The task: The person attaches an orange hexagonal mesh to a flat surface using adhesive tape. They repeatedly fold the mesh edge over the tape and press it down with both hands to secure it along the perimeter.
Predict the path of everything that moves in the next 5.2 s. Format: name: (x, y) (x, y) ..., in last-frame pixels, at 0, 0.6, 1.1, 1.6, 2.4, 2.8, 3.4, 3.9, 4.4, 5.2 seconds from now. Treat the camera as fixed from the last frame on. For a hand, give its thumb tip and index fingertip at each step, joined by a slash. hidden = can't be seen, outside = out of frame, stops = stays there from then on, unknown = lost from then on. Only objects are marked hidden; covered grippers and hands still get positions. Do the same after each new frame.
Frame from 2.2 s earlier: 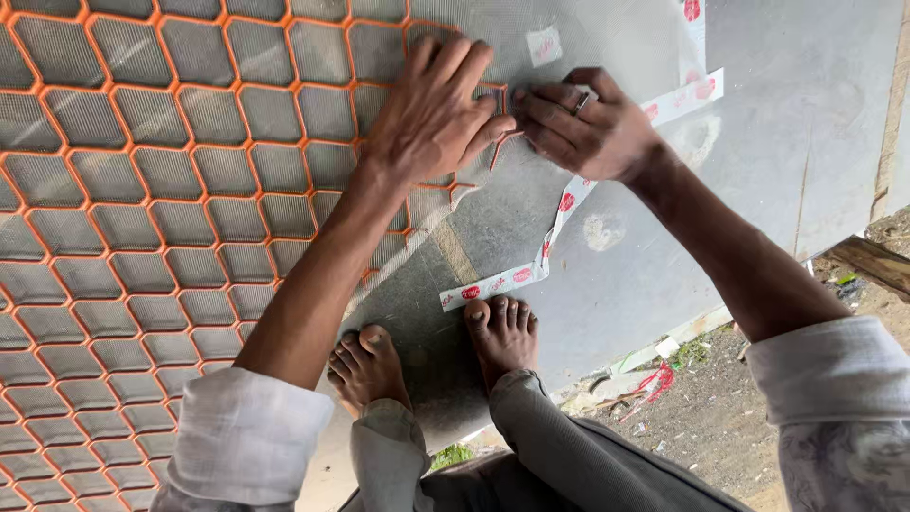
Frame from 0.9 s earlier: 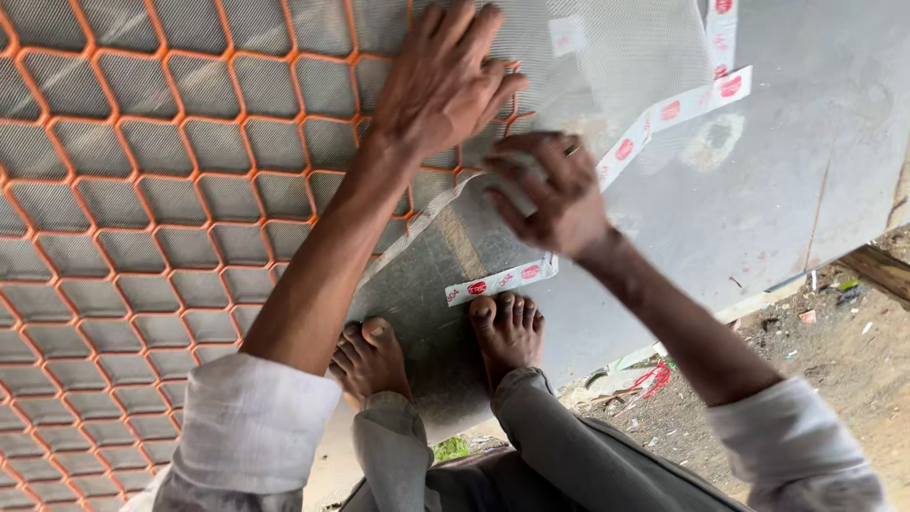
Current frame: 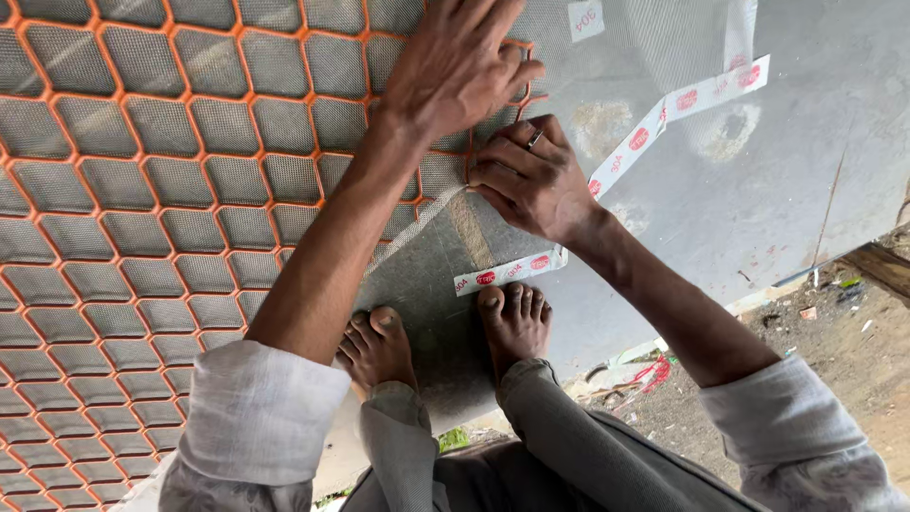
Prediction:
orange hexagonal mesh panel: (192, 185) (168, 179) (173, 188) (197, 196) (162, 214) (158, 225) (140, 241) (126, 245) (110, 253) (97, 265)
fine silver wire screen sheet: (306, 156) (294, 149) (296, 155) (309, 166) (281, 172) (275, 180) (266, 191) (252, 188) (196, 194) (187, 202)
left hand: (546, 64)/(489, 49) (529, 51)/(501, 40) (523, 49)/(504, 19) unknown
right hand: (469, 193)/(478, 178) (473, 172)/(468, 154) (483, 158)/(463, 147) (481, 154)/(473, 107) (439, 212)/(457, 192) (445, 199)/(435, 173) (417, 232)/(418, 213) (425, 210)/(406, 183) (396, 255)/(385, 244) (391, 239)/(352, 211)

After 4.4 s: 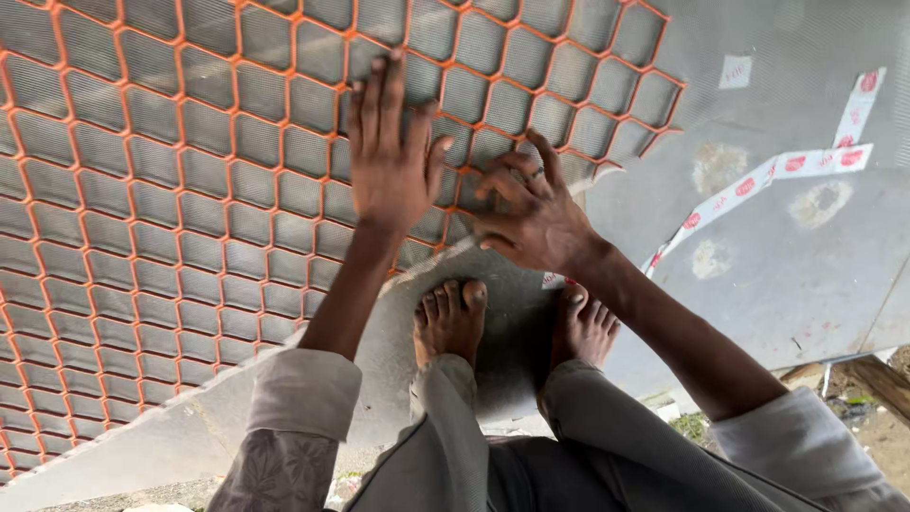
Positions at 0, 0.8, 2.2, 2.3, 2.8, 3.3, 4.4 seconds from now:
orange hexagonal mesh panel: (256, 171) (230, 180) (211, 212) (215, 213) (213, 215) (212, 213) (267, 197)
fine silver wire screen sheet: (341, 142) (323, 149) (328, 165) (331, 165) (328, 163) (326, 159) (365, 155)
left hand: (447, 128)/(429, 95) (450, 149)/(435, 87) (344, 218)/(332, 182) (346, 219)/(333, 182) (348, 230)/(345, 188) (346, 228)/(343, 184) (372, 223)/(342, 165)
right hand: (482, 240)/(481, 226) (477, 227)/(457, 193) (418, 267)/(422, 256) (418, 260)/(421, 249) (387, 299)/(382, 270) (382, 282)/(387, 268) (403, 270)/(405, 258)

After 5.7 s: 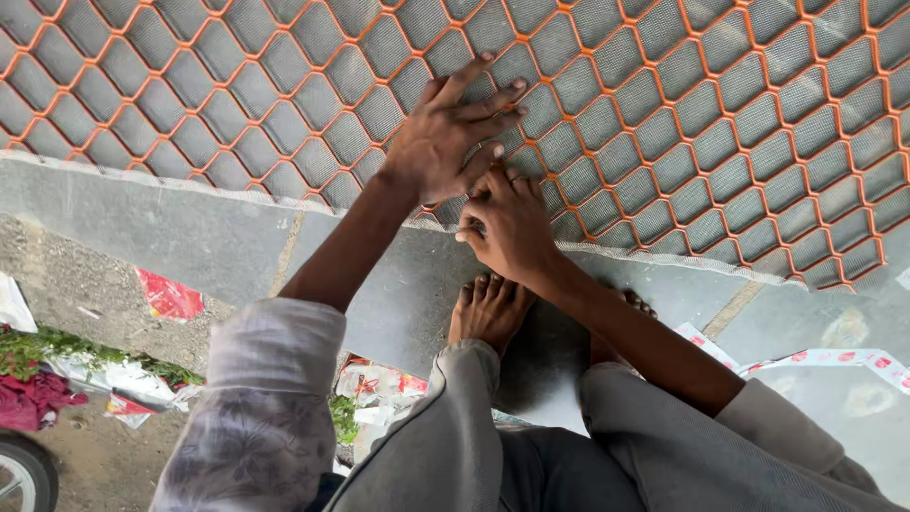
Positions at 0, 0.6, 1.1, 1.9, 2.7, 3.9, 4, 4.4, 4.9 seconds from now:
orange hexagonal mesh panel: (398, 92) (443, 90) (440, 85) (447, 86) (439, 90) (506, 74) (519, 69) (506, 61) (499, 54)
fine silver wire screen sheet: (519, 114) (546, 109) (546, 109) (549, 106) (546, 106) (580, 82) (591, 80) (585, 76) (583, 74)
left hand: (499, 151)/(517, 117) (486, 152)/(507, 116) (492, 147)/(509, 111) (505, 146)/(513, 110) (511, 161)/(520, 112) (640, 169)/(661, 128) (642, 173)/(664, 140) (638, 166)/(660, 143) (650, 156)/(670, 136)
right hand: (459, 239)/(471, 225) (475, 232)/(498, 207) (518, 230)/(547, 215) (546, 236)/(570, 220) (522, 236)/(553, 209) (632, 228)/(651, 210) (631, 228)/(655, 211) (629, 213)/(679, 160) (613, 217)/(639, 204)

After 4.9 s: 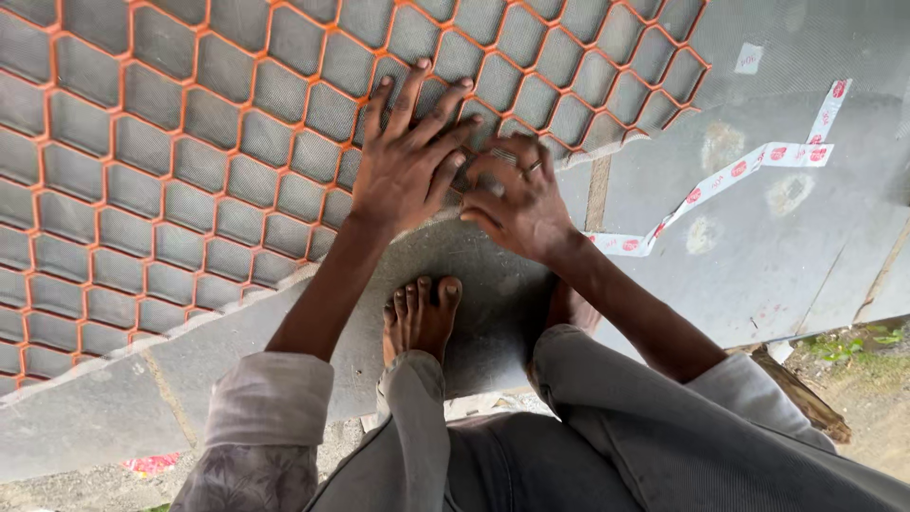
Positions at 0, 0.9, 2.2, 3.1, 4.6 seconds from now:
orange hexagonal mesh panel: (263, 142) (246, 97) outside outside (335, 54)
fine silver wire screen sheet: (355, 114) (352, 66) outside outside (442, 78)
left hand: (461, 150)/(474, 120) (466, 149)/(475, 100) (490, 138)/(477, 69) (488, 68)/(494, 11) (585, 98)/(592, 71)
right hand: (463, 216)/(474, 198) (477, 192)/(492, 149) (462, 135)/(471, 91) (547, 158)/(553, 134) (634, 140)/(629, 134)

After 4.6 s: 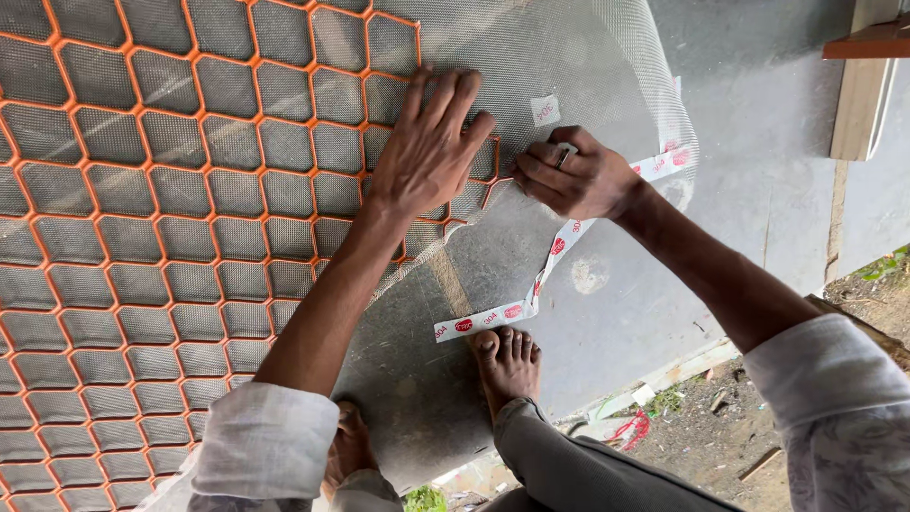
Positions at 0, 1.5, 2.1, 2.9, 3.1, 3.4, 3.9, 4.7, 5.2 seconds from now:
orange hexagonal mesh panel: (192, 213) (210, 261) (231, 258) (227, 273) (226, 273) (218, 272) (227, 265) (233, 268) (247, 267)
fine silver wire screen sheet: (313, 185) (314, 218) (324, 222) (323, 230) (322, 230) (314, 227) (323, 219) (324, 218) (332, 222)
left hand: (475, 143)/(470, 116) (464, 115)/(448, 103) (461, 135)/(437, 139) (458, 126)/(449, 92) (460, 125)/(445, 86) (458, 123)/(438, 105) (471, 127)/(447, 108) stops
right hand: (530, 176)/(521, 173) (486, 234)/(490, 227) (493, 225)/(485, 219) (496, 224)/(498, 213) (492, 225)/(503, 205) (511, 232)/(523, 195) (515, 202)/(496, 190) (474, 267)/(498, 208) (441, 235)/(485, 187)

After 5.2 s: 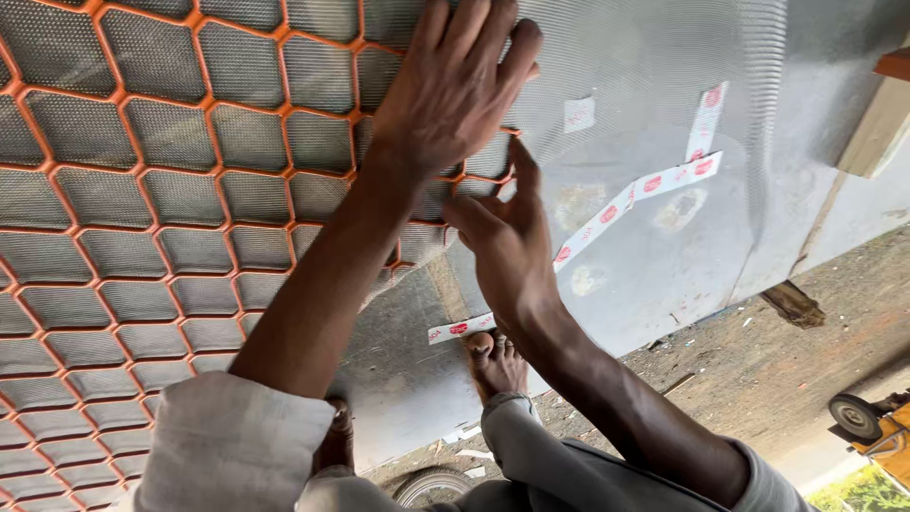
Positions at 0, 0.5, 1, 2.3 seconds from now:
orange hexagonal mesh panel: (185, 213) (178, 218) (196, 220) (214, 206)
left hand: (523, 63)/(497, 34) (531, 55)/(498, 30) (543, 68)/(513, 31) (533, 47)/(513, 6)
right hand: (461, 211)/(515, 151) (519, 200)/(559, 182) (526, 184)/(580, 170) (550, 155)/(552, 151)

